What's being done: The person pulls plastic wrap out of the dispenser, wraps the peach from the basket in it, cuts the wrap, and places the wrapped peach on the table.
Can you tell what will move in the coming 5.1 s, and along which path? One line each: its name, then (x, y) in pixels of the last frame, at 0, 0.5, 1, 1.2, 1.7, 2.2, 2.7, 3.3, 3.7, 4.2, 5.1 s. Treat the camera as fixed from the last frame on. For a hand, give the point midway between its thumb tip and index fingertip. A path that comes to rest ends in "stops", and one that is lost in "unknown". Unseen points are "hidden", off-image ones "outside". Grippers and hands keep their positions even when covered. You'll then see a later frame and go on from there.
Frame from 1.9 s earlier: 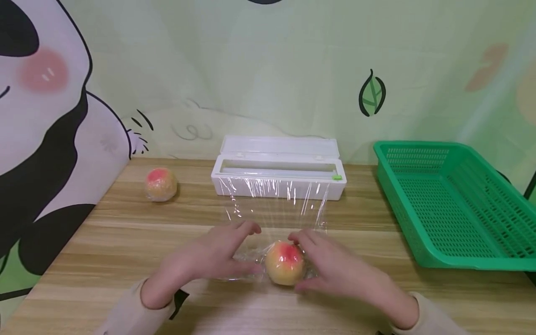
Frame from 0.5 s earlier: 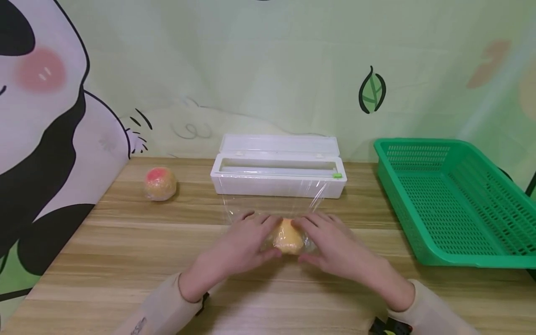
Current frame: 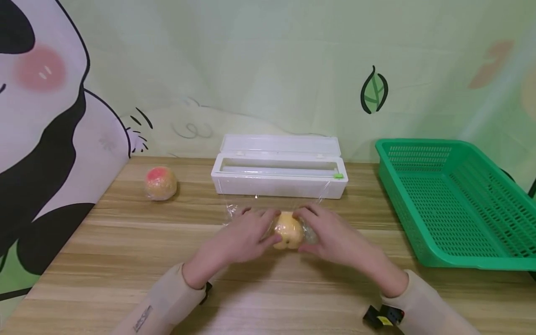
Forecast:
yellow and pink peach: (288, 231) (287, 224) (288, 217) (287, 213) (285, 208) (287, 209) (286, 208) (290, 206) (290, 223) stops
clear plastic wrap sheet: (278, 207) (279, 204) (284, 203) (284, 200) (286, 200) (287, 201) (286, 201) (289, 201) (300, 211) stops
left hand: (277, 220) (277, 210) (278, 207) (277, 202) (274, 200) (278, 202) (277, 203) (281, 201) (295, 192) (314, 188) (329, 179)
right hand: (290, 228) (291, 217) (292, 209) (293, 205) (313, 204) (316, 206) (324, 205) (333, 186) (327, 174) stops

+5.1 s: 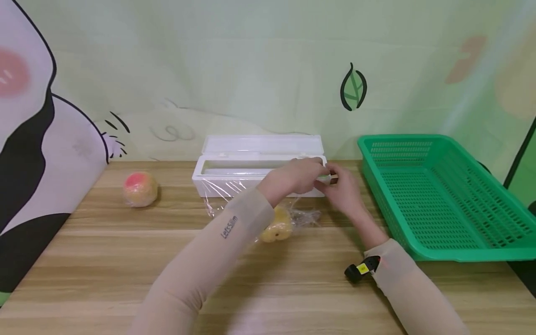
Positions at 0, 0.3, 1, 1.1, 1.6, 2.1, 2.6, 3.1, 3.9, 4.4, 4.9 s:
left hand: (314, 178) (314, 178) (311, 185) (308, 184) (303, 185) (296, 185) (291, 186) (280, 185) (256, 183) (230, 182) (223, 181)

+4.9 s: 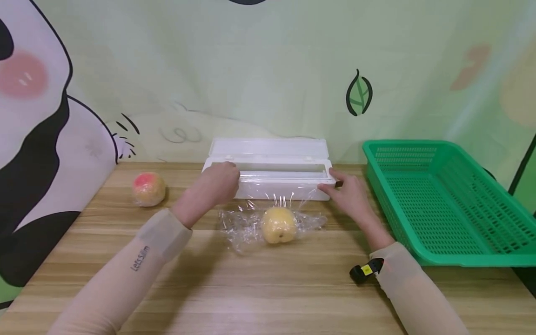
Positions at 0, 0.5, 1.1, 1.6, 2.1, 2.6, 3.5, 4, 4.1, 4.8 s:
clear plastic wrap sheet: (272, 216) (272, 216) (272, 216) (280, 215) (282, 216) (282, 216) (281, 221) stops
left hand: (231, 183) (220, 184) (216, 182) (268, 211) (278, 221) (278, 217) (277, 212) (276, 209) (276, 211) (273, 214)
right hand: (317, 176) (317, 176) (318, 176) (319, 176) (322, 172) (325, 167) (287, 211) (282, 225) (283, 225) (284, 219)

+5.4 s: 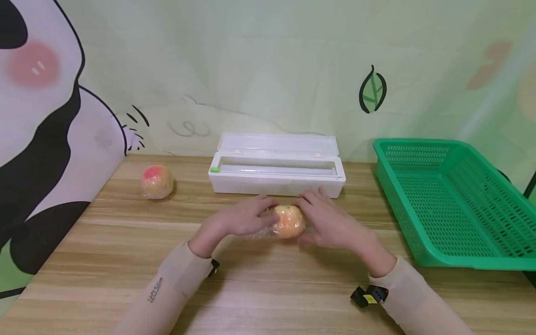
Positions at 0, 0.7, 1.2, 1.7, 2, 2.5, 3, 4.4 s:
yellow and pink peach: (288, 221) (288, 220) (289, 220) (288, 221) (289, 221) (290, 222) (292, 218) (294, 202)
clear plastic wrap sheet: (286, 221) (286, 220) (287, 220) (286, 221) (287, 221) (286, 221) (289, 218) (290, 198)
left hand: (276, 208) (280, 206) (279, 218) (280, 214) (279, 213) (278, 206) (273, 213) (274, 186)
right hand: (289, 217) (288, 214) (288, 211) (287, 211) (286, 218) (287, 220) (288, 217) (289, 203)

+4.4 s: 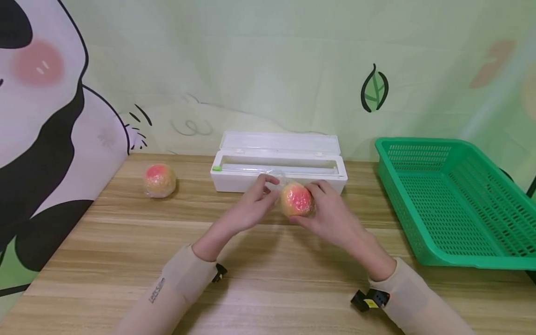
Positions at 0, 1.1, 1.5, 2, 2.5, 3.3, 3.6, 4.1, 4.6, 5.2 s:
yellow and pink peach: (296, 201) (285, 200) (284, 201) (282, 203) (280, 208) (284, 205) stops
clear plastic wrap sheet: (291, 197) (281, 197) (280, 197) (277, 198) (276, 204) (280, 202) (279, 202) (280, 203) (281, 204) (285, 204)
left hand: (275, 185) (264, 174) (261, 172) (259, 171) (259, 183) (256, 180) (259, 181) (258, 182) (267, 181) (279, 194)
right hand: (291, 202) (285, 202) (284, 202) (283, 203) (279, 208) (284, 205) stops

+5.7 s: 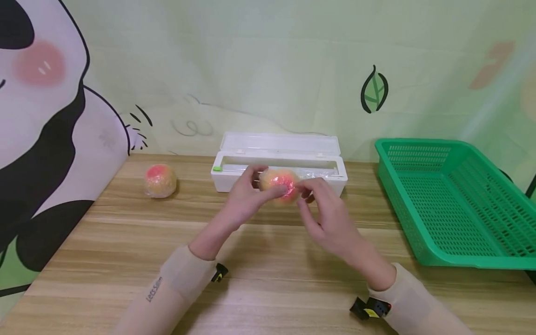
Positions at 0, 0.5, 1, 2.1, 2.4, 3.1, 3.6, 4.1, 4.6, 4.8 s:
yellow and pink peach: (281, 186) (289, 186) (294, 189) (286, 188) (289, 189) (291, 194) (290, 197) (280, 198) (218, 201) (198, 206)
clear plastic wrap sheet: (284, 185) (291, 185) (295, 187) (287, 187) (289, 189) (291, 194) (290, 197) (280, 198) (218, 201) (198, 206)
left hand: (273, 178) (282, 181) (287, 185) (280, 182) (282, 185) (290, 188) (289, 185) (282, 196) (225, 195) (205, 200)
right hand: (293, 191) (306, 183) (310, 181) (301, 179) (294, 179) (293, 185) (292, 187) (298, 188) (309, 194) (311, 196)

